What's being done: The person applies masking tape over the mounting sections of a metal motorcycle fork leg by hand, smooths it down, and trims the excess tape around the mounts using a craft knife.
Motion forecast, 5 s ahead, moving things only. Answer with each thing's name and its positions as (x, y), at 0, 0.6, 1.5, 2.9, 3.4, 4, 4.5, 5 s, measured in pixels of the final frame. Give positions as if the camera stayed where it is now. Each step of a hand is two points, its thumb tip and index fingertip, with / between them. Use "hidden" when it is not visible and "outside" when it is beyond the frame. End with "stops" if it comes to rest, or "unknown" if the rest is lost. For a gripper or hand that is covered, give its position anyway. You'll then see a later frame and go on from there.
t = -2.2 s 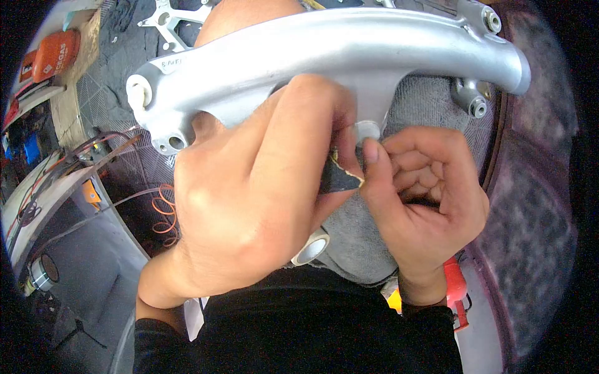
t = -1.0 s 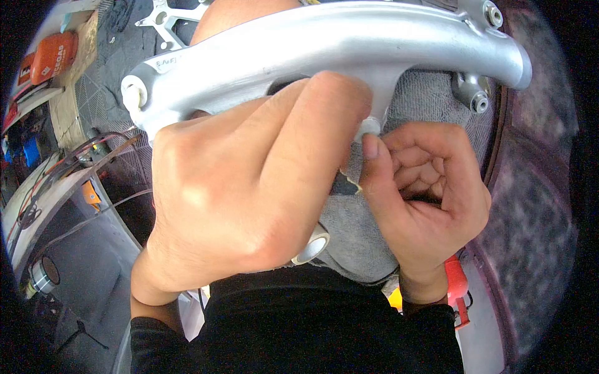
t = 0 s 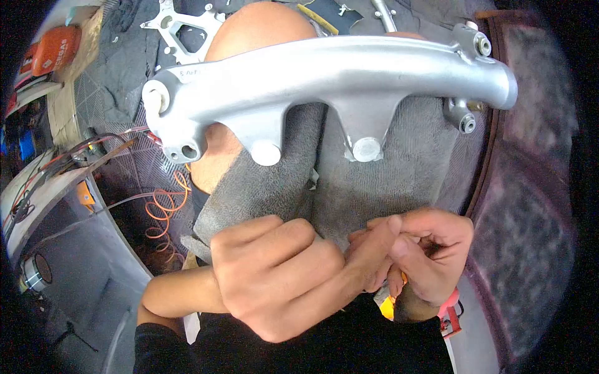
silver motorcycle fork leg: (328, 71) (328, 71) (328, 71) hidden (365, 60) (365, 107) (381, 102) (355, 110)
small folded piece of dark sandpaper: (340, 244) (342, 288) (439, 276) (426, 348) (496, 209) (480, 177) (488, 210) (474, 210)
left hand: (341, 257)/(381, 231) (345, 235)/(375, 222) (401, 283)/(421, 235) unknown
right hand: (387, 241)/(381, 222) (405, 239)/(405, 241) (411, 262)/(423, 205) (448, 356)/(446, 310) (509, 218)/(501, 199) (496, 184)/(489, 154) (497, 209)/(496, 193) (466, 215)/(481, 202)

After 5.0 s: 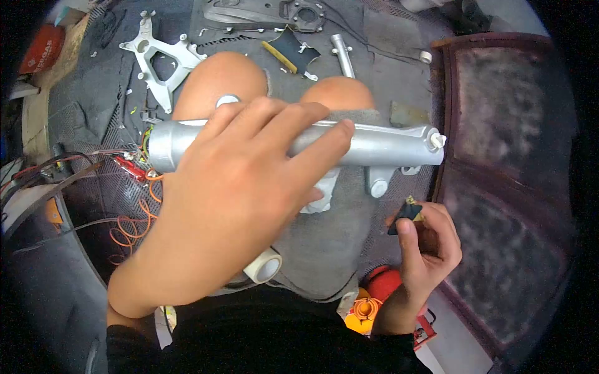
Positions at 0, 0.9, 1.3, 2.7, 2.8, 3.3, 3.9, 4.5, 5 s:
silver motorcycle fork leg: (299, 145) (290, 148) (310, 146) (298, 144) (297, 142) (277, 143) (266, 148) stops
small folded piece of dark sandpaper: (406, 215) (386, 209) (375, 205) (369, 201) (365, 213) (330, 234) (333, 225) (339, 225) (344, 225)
left hand: (306, 196)/(339, 130) (303, 189)/(346, 126) (316, 199)/(350, 131) (295, 181)/(310, 115) (281, 172)/(308, 119) (266, 152)/(290, 116) (284, 158)/(307, 120) (292, 157)/(314, 118) (294, 160)/(316, 118)
right hand: (399, 220)/(411, 208) (377, 217)/(395, 194) (368, 218)/(383, 191) (368, 212)/(381, 190) (363, 220)/(371, 191) (334, 251)/(328, 195) (342, 230)/(325, 189) (356, 250)/(316, 213) (358, 235)/(329, 191)

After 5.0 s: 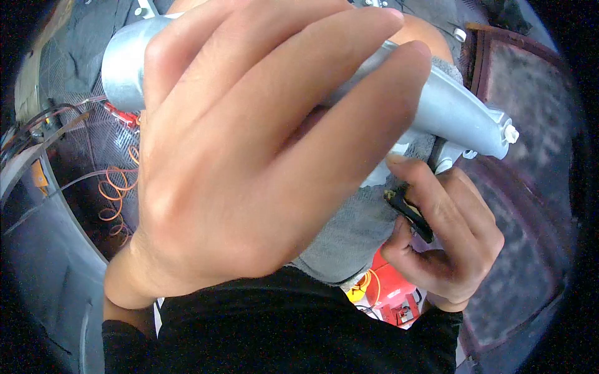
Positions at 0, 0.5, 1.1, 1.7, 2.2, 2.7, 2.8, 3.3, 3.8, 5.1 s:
silver motorcycle fork leg: (337, 73) (337, 73) (344, 74) (370, 72) (356, 69) (373, 77) (370, 71) (366, 78) (468, 72) (455, 98)
small folded piece of dark sandpaper: (409, 213) (428, 215) (450, 184) (408, 170) (395, 184) (401, 176) (427, 185) (403, 180) (518, 213) (456, 171)
left hand: (368, 106)/(418, 52) (371, 106)/(420, 48) (372, 116)/(422, 57) (336, 114)/(396, 48) (335, 107)/(397, 42) (344, 102)/(409, 36) (342, 102)/(408, 33) (328, 97)/(397, 18) (418, 132)/(521, 66) (404, 127)/(493, 105)
right hand: (417, 226)/(404, 164) (440, 225)/(404, 152) (436, 221)/(454, 170) (409, 184)/(438, 158) (406, 198)/(420, 192) (421, 197)/(442, 193) (429, 193)/(447, 187) (426, 196)/(432, 186) (513, 213)/(533, 206) (450, 172)/(465, 172)

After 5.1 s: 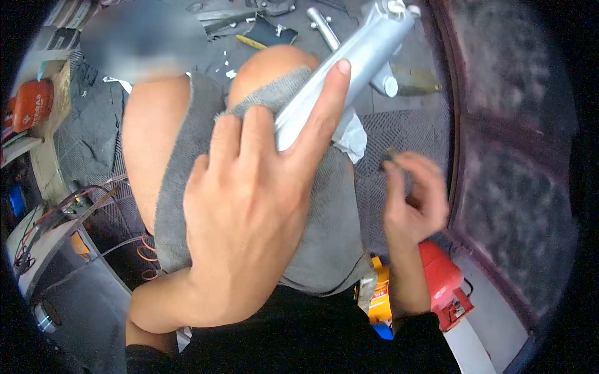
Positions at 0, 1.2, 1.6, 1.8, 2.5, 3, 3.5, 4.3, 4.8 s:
silver motorcycle fork leg: (311, 105) (324, 125) (326, 130) (309, 135) (293, 132) (288, 117) (296, 112) (291, 115) (290, 110)
small folded piece of dark sandpaper: (391, 159) (381, 156) (401, 144) (420, 149) (353, 119) (373, 126) (360, 137) (370, 112) (369, 106)
left hand: (287, 151)/(352, 84) (345, 178)/(358, 81) (332, 176)/(290, 106) (335, 210)/(275, 112) (326, 191)/(297, 89) (317, 183)/(288, 100) (318, 185)/(289, 88) (315, 184)/(272, 77) (305, 187)/(259, 92)
right hand: (390, 162)/(398, 156) (379, 155)/(391, 150) (399, 147)/(415, 137) (415, 148)/(435, 139) (371, 136)/(377, 127) (374, 129)/(377, 122) (369, 138)/(370, 129) (387, 122)/(387, 112) (389, 111)/(390, 102)

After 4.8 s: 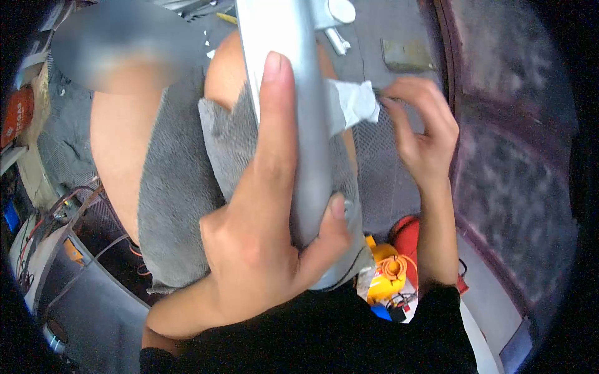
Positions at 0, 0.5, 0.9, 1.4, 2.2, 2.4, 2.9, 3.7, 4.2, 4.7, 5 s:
silver motorcycle fork leg: (288, 105) (293, 107) (299, 107) (315, 104) (306, 107) (306, 103) (306, 107) (306, 100) (303, 104) stops
small folded piece of dark sandpaper: (379, 95) (386, 65) (398, 88) (369, 86) (377, 79) (388, 51) (388, 89) (426, 103) (367, 109) (387, 101) (375, 107)
left hand: (308, 196)/(246, 82) (314, 196)/(250, 86) (320, 196)/(245, 80) (324, 193)/(274, 89) (317, 204)/(260, 100) (331, 206)/(283, 81) (325, 207)/(266, 90) (335, 203)/(273, 80) (321, 207)/(264, 96) (329, 217)/(293, 99) (325, 217)/(280, 100)
right hand: (402, 102)/(405, 92) (393, 90)/(391, 79) (401, 87)/(410, 63) (371, 63)/(381, 59) (376, 62)/(388, 67) (391, 48)/(399, 45) (404, 100)/(404, 84) (421, 107)/(439, 97) (376, 119)/(402, 102) (382, 121)/(403, 97) (386, 131)/(402, 117)

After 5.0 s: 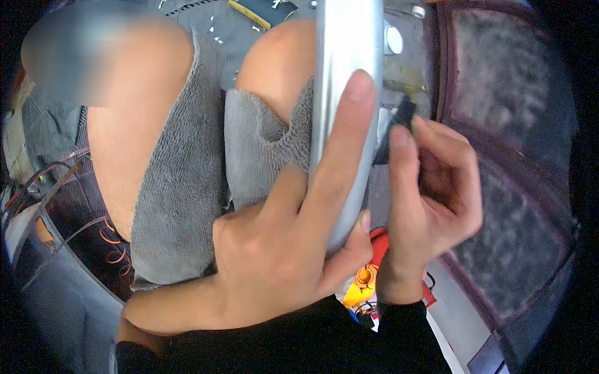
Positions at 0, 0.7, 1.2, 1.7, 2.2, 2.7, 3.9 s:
silver motorcycle fork leg: (344, 114) (335, 124) (350, 116) (339, 114) (333, 112) (341, 105) (336, 110)
small folded piece of dark sandpaper: (398, 125) (377, 154) (391, 119) (399, 114) (410, 140) (443, 110) (393, 111)
left hand: (339, 221)/(326, 104) (337, 209)/(327, 105) (335, 221)/(317, 103) (329, 224)/(308, 105) (331, 220)/(310, 102) (331, 218)/(313, 98) (329, 197)/(313, 99)
right hand: (403, 148)/(421, 138) (383, 160)/(398, 152) (389, 149)/(403, 143) (401, 133)/(415, 129) (415, 139)/(434, 131) (441, 129)/(452, 102) (398, 127)/(412, 117)

